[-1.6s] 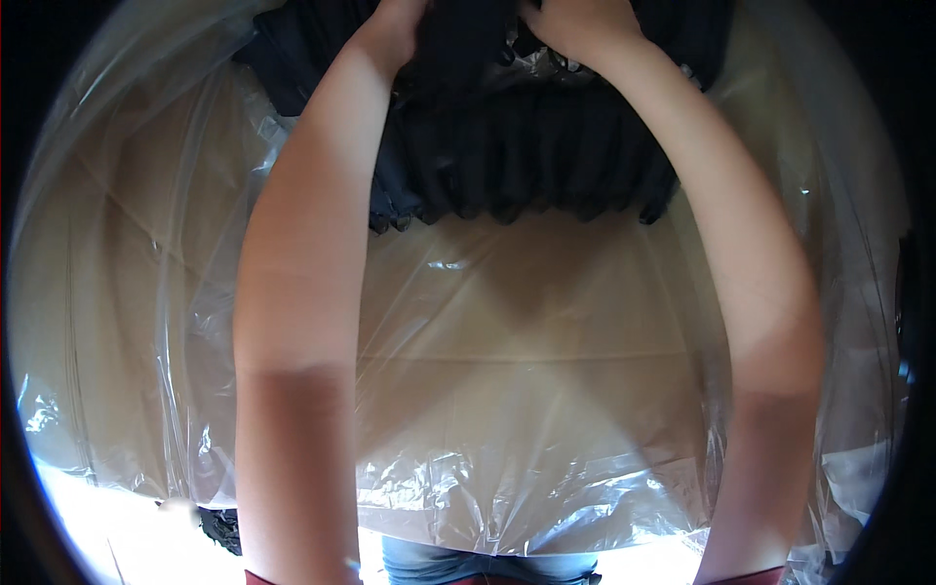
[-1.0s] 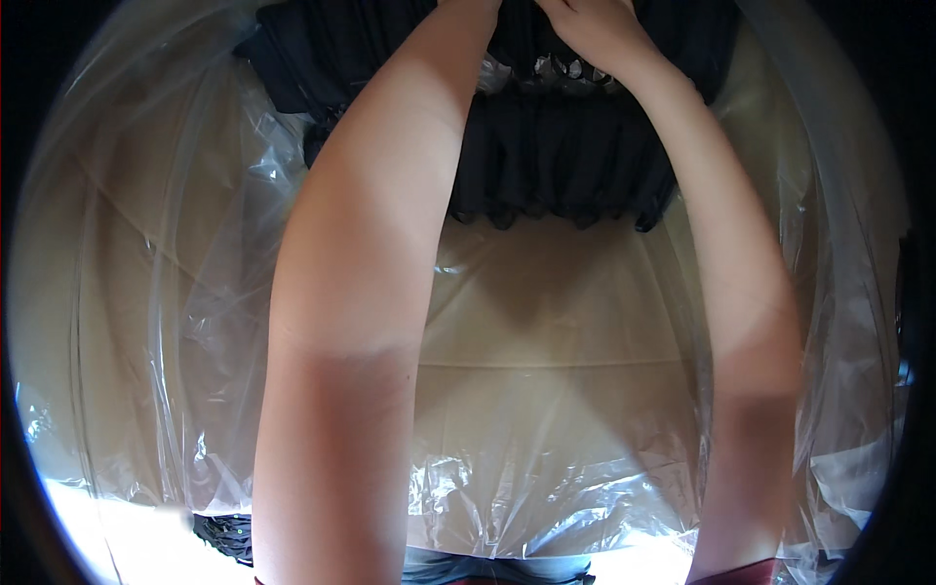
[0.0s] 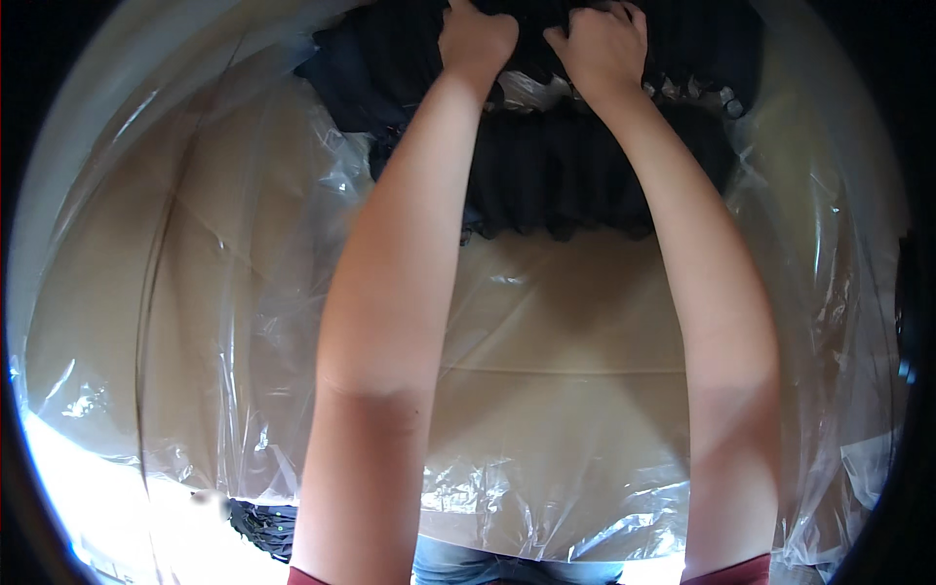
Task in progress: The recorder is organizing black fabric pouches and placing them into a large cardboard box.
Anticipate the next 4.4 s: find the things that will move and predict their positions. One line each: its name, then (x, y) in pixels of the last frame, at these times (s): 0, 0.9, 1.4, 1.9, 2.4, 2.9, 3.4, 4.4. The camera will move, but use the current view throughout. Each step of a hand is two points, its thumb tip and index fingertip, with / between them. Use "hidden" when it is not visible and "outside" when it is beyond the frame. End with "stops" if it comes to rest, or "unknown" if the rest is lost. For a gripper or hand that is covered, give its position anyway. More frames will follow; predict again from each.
bunch of black fabric pouches: (534, 37) (585, 38) (602, 32) stops
left hand: (489, 15)/outside (554, 4)/outside (559, 22)/outside (594, 10)/outside (588, 38)/outside (553, 200)/(549, 153) (546, 75)/(520, 26) (558, 349)/(560, 337)
right hand: (560, 30)/(572, 18) (559, 50)/(594, 16) (563, 107)/(566, 52) (601, 100)/(609, 35) (613, 127)/(608, 75) (637, 232)/(635, 209) (667, 70)/(706, 33) (673, 410)/(682, 382)

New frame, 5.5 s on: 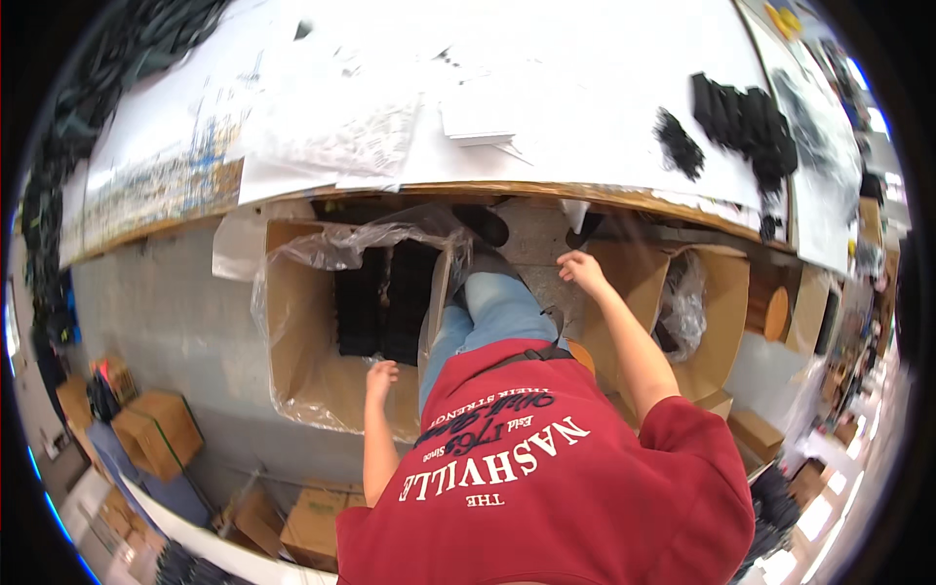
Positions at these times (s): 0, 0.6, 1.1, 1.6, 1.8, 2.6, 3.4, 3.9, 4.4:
black fabric pouch: hidden hidden (685, 91) (685, 91) (685, 91) (682, 87) (667, 73) (659, 79) (675, 75)
black fabric pouch: hidden hidden (704, 103) (704, 103) (704, 103) (704, 101) (675, 88) (678, 97) (681, 81)
left hand: (387, 363)/(394, 362) (414, 313)/(418, 311) (591, 187)/(586, 198) (684, 107)/(692, 101) (677, 125)/(694, 116) (687, 104)/(671, 94) (669, 106)/(651, 69) (652, 120)/(642, 83) (666, 79)/(651, 50)
right hand: (565, 266)/(557, 264) (613, 297)/(608, 294) (707, 165)/(706, 161) (701, 130)/(700, 123) (700, 138)/(699, 127) (706, 126)/(710, 123) (674, 117)/(667, 112) (689, 122)/(677, 120) (679, 109)/(669, 108)

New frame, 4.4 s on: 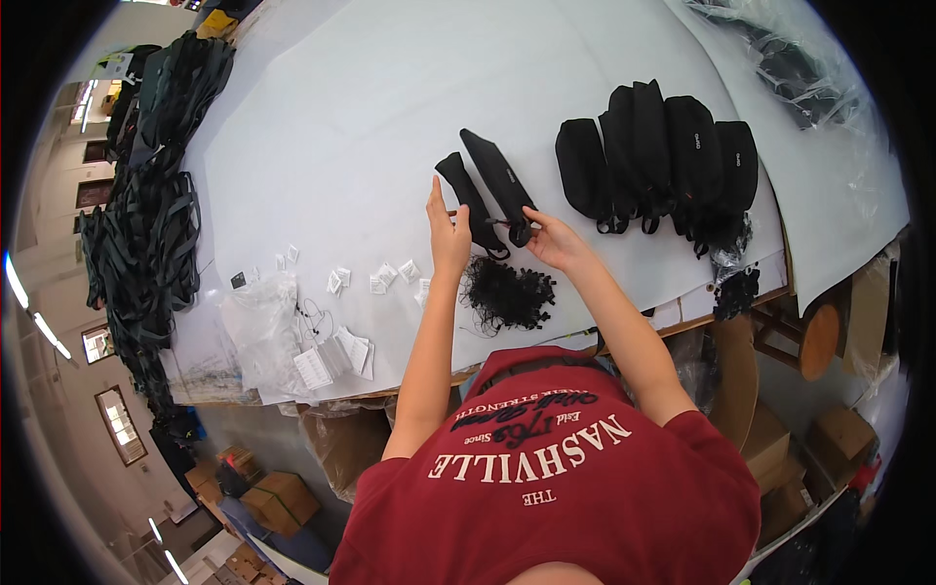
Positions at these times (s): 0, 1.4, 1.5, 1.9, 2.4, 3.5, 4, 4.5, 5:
black fabric pouch: (465, 199) (452, 173) (452, 173) (452, 173) (452, 173) (448, 178) (409, 170) (423, 168) (423, 168)
black fabric pouch: (499, 178) (471, 156) (471, 156) (471, 156) (471, 156) (464, 176) (429, 167) hidden hidden
black fabric pouch: (582, 168) (504, 175) (506, 175) (438, 148) stops
black fabric pouch: (651, 142) (651, 142) (651, 142) (651, 142) (672, 96) (507, 168) (478, 169) (474, 163) (462, 139)
left hand: (465, 206)/(436, 177) (503, 195)/(498, 162) (500, 194)/(490, 161) (513, 194)/(505, 163) (513, 197)/(506, 166) (491, 193)/(440, 165) (451, 177)/(417, 157) (486, 174)/(460, 146) (485, 172)/(463, 145)
right hand: (525, 208)/(516, 211) (515, 213)/(528, 174) (518, 210)/(531, 176) (562, 182)/(566, 144) (696, 139)/(702, 108) (514, 196)/(531, 171) (490, 214)/(495, 181) (500, 213)/(507, 172) (553, 166)/(559, 139)

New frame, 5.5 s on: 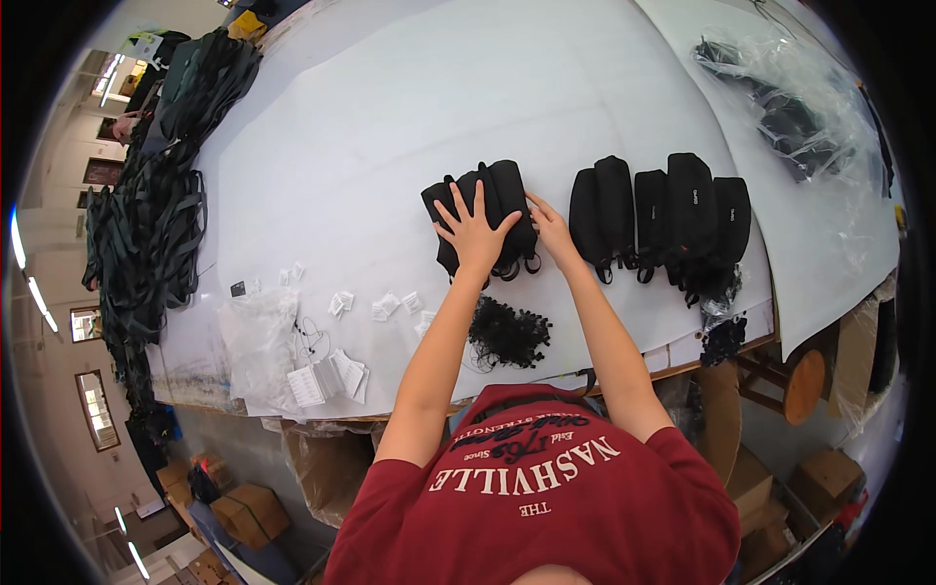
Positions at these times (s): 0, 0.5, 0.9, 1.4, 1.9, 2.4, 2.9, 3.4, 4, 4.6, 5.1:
black fabric pouch: (585, 212) (590, 200) (545, 197) (541, 198) stops
black fabric pouch: (616, 206) (616, 206) (616, 206) (616, 206) (616, 206) (616, 206) (616, 206) (571, 194) (551, 205) stops
black fabric pouch: (692, 203) (692, 203) (692, 203) (692, 203) (692, 203) (692, 203) (692, 203) (692, 203) (692, 203) (664, 157) (569, 202)
right hand: (531, 216)/(524, 195) (581, 236)/(591, 203) (565, 202)/(565, 184) (548, 214)/(542, 194) (531, 217)/(535, 200) (541, 213)/(540, 203) (551, 222)/(546, 207) (565, 218)/(582, 188) (619, 212)/(638, 177) (673, 193)/(685, 173) (581, 224)/(577, 207)

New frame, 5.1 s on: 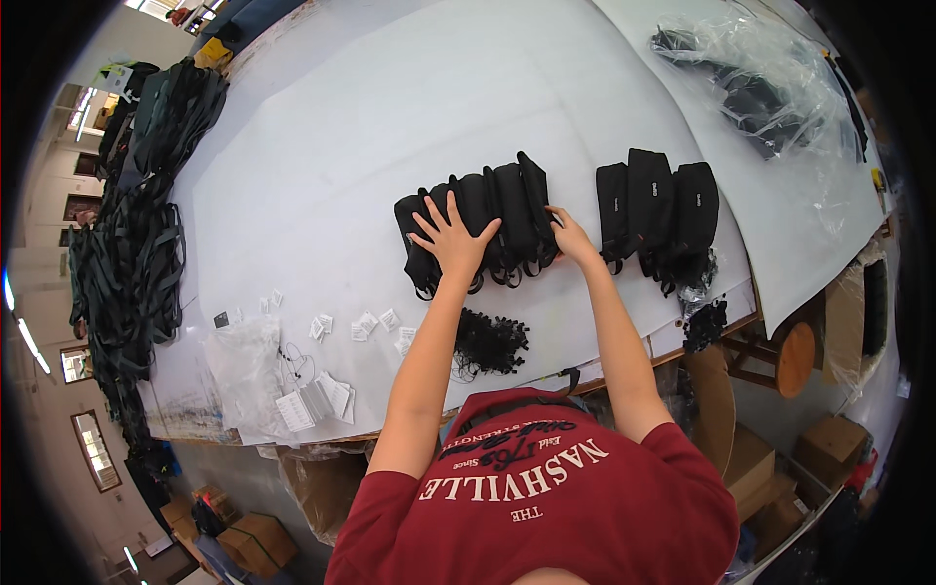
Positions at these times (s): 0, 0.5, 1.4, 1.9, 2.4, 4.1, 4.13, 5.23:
black fabric pouch: (409, 222) (409, 222) (409, 222) (409, 222) (409, 229) (342, 359) (332, 371) (319, 517)
black fabric pouch: (440, 202) (440, 202) (440, 202) (440, 202) (444, 229) (380, 332) (372, 345) (322, 501)
black fabric pouch: (455, 197) (455, 197) (455, 197) (455, 197) (461, 226) hidden hidden hidden
black fabric pouch: (472, 208) (472, 208) (472, 208) (472, 208) (480, 222) (401, 343) (389, 356) (314, 496)
black fabric pouch: (513, 212) (513, 212) (513, 212) (513, 212) (518, 213) (432, 339) (419, 353) (314, 476)
black fabric pouch: (649, 197) (654, 192) (561, 201) (561, 201) (558, 201) (481, 315) (465, 328) (311, 455)
black fabric pouch: (611, 208) (611, 208) (619, 189) (581, 184) (570, 184) (369, 486) (353, 500) (271, 501)
right hand: (551, 225)/(546, 209) (646, 219)/(674, 190) (605, 220)/(616, 179) (601, 198)/(599, 181) (576, 206)/(584, 191) (509, 310)/(522, 269) (504, 323)/(515, 283) (351, 449)/(348, 419)

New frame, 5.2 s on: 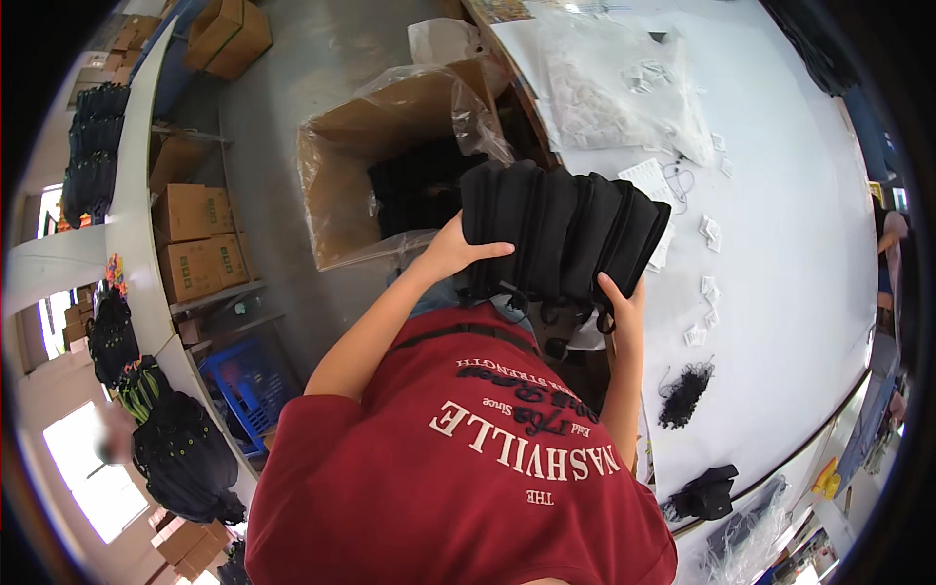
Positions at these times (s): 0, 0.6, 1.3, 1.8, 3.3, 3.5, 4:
black fabric pouch: (477, 216) (320, 199) (356, 201) (373, 215) hidden hidden hidden
black fabric pouch: (510, 222) (344, 196) (371, 203) (383, 219) hidden hidden hidden
black fabric pouch: (548, 231) (372, 194) (388, 208) (398, 227) hidden hidden hidden
black fabric pouch: (588, 238) (396, 185) (406, 208) (413, 230) hidden hidden hidden
black fabric pouch: (626, 244) (414, 167) (424, 202) (428, 227) hidden hidden hidden
black fabric pouch: (649, 244) (449, 166) (437, 202) hidden hidden hidden hidden
left hand: (510, 250)/(496, 210) (357, 214)/(359, 200) (375, 225)/(374, 226) (390, 242)/(380, 240) (376, 239)/(379, 240) (365, 250)/(368, 254) (368, 244)/(370, 249)
right hand: (602, 274)/(620, 254) (423, 201)/(446, 194) (416, 217)/(436, 206) (430, 242)/(444, 225) (471, 227)/(467, 217) (506, 241)/(500, 228) (601, 306)/(575, 297)

